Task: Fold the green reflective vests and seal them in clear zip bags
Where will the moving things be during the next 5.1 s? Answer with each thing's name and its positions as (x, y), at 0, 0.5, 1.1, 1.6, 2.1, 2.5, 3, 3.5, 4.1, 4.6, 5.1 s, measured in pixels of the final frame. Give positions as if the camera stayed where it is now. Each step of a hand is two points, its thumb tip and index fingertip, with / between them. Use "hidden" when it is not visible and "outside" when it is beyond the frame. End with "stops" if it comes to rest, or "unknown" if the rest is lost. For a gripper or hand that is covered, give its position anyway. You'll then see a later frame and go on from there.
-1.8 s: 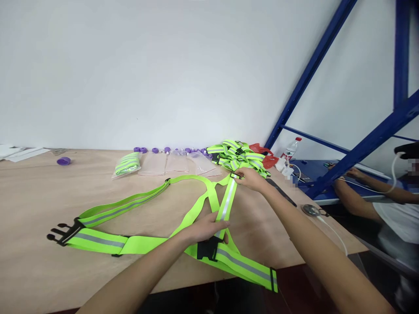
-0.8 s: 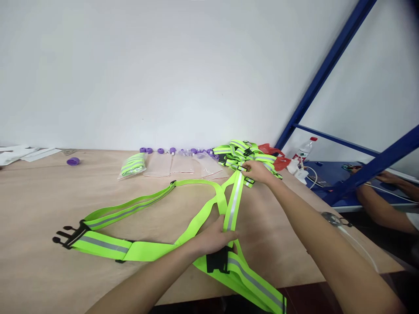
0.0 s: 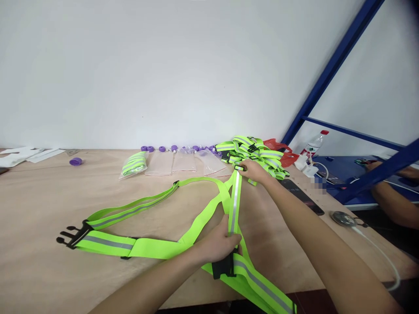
green reflective strap vest with black buckle: (208, 229) (207, 228) (211, 225) (211, 223) (215, 221) (217, 226) (214, 229) (208, 231) (207, 231) (209, 230) (206, 229)
right hand: (239, 170)/(239, 168) (252, 194)/(252, 194) (274, 296)/(282, 304) (285, 306)/outside (285, 251)/(303, 259) (281, 259)/(285, 251) (256, 267)/(246, 260) (258, 270)/(252, 260) (128, 287)/(132, 256) (137, 269)/(141, 262) (134, 276)/(140, 261)

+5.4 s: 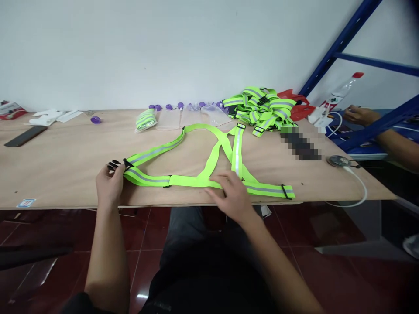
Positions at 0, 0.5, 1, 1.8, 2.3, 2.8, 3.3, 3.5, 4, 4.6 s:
green reflective strap vest with black buckle: (211, 164) (211, 166) (215, 165) (224, 165) (226, 166) (226, 166) (227, 168) (227, 168) (228, 166) (224, 167)
left hand: (123, 165)/(122, 168) (125, 152)/(132, 149) (168, 152)/(171, 144) (214, 185)/(212, 179) (215, 185)/(212, 180) (215, 186)/(212, 181) (220, 190)/(217, 185) (222, 191)/(219, 186) (185, 191)/(189, 173) (174, 191)/(177, 176)
right hand: (206, 187)/(207, 181) (234, 193)/(234, 177) (238, 193)/(236, 178) (243, 189)/(241, 177) (243, 188)/(241, 177) (243, 189)/(242, 178) (239, 191)/(238, 181) (238, 190)/(237, 180) (276, 192)/(274, 176) (283, 192)/(276, 178)

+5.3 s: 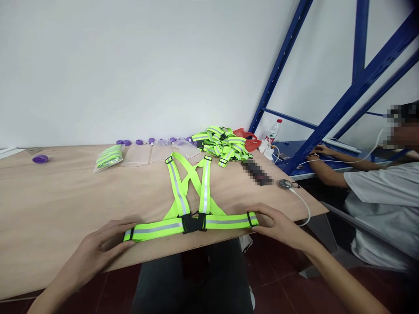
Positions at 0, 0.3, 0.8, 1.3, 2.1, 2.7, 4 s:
left hand: (134, 240)/(141, 223) (128, 242)/(139, 224) (125, 247)/(136, 236) (165, 249)/(174, 230) (168, 251)/(175, 220) (172, 166)/(169, 158) (171, 157)/(169, 156)
right hand: (251, 225)/(245, 211) (257, 224)/(246, 210) (251, 227)/(240, 213) (211, 231)/(205, 214) (198, 233)/(183, 224) (171, 247)/(168, 219) (176, 241)/(166, 222)

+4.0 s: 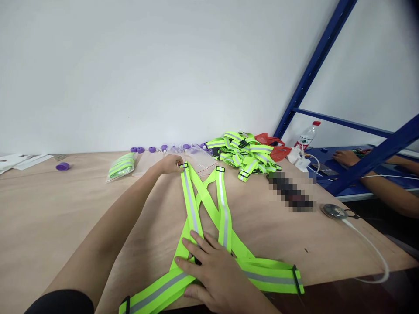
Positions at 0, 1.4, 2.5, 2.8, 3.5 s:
left hand: (183, 169)/(181, 167) (187, 166)/(186, 162) (228, 223)/(240, 221) (229, 239)/(242, 225) (228, 254)/(239, 226)
right hand: (184, 297)/(174, 260) (183, 290)/(177, 256) (186, 290)/(182, 265) (186, 295)/(180, 274) (222, 171)/(220, 169)

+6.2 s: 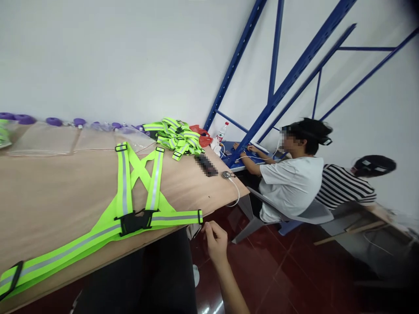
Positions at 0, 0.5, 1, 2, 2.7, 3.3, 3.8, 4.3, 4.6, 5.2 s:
right hand: (208, 222)/(203, 235) (211, 215)/(206, 227) (201, 213)/(207, 212) (193, 207)/(190, 199) (192, 208)/(194, 204) (191, 205)/(194, 203) (190, 202)/(193, 201) (192, 207)/(195, 201) (191, 199)/(198, 198) (133, 204)/(129, 208)

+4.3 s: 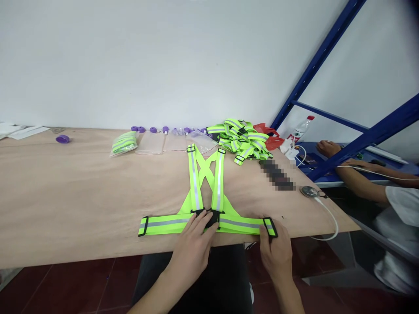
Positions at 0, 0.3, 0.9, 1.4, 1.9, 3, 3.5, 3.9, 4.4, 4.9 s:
left hand: (209, 236)/(223, 223) (211, 244)/(223, 224) (218, 244)/(220, 238) (226, 243)/(225, 219) (220, 244)/(228, 230) (197, 228)/(206, 219) (193, 230)/(209, 218) (195, 232)/(210, 218) (193, 235)/(208, 215) (175, 233)/(183, 214)
right hand: (261, 225)/(262, 217) (261, 215)/(267, 215) (209, 210)/(206, 213) (261, 204)/(268, 206) (203, 219)/(201, 229) (228, 222)/(221, 215) (229, 219)/(215, 213) (232, 220)/(219, 213) (202, 235)/(196, 213) (201, 238)/(198, 216)

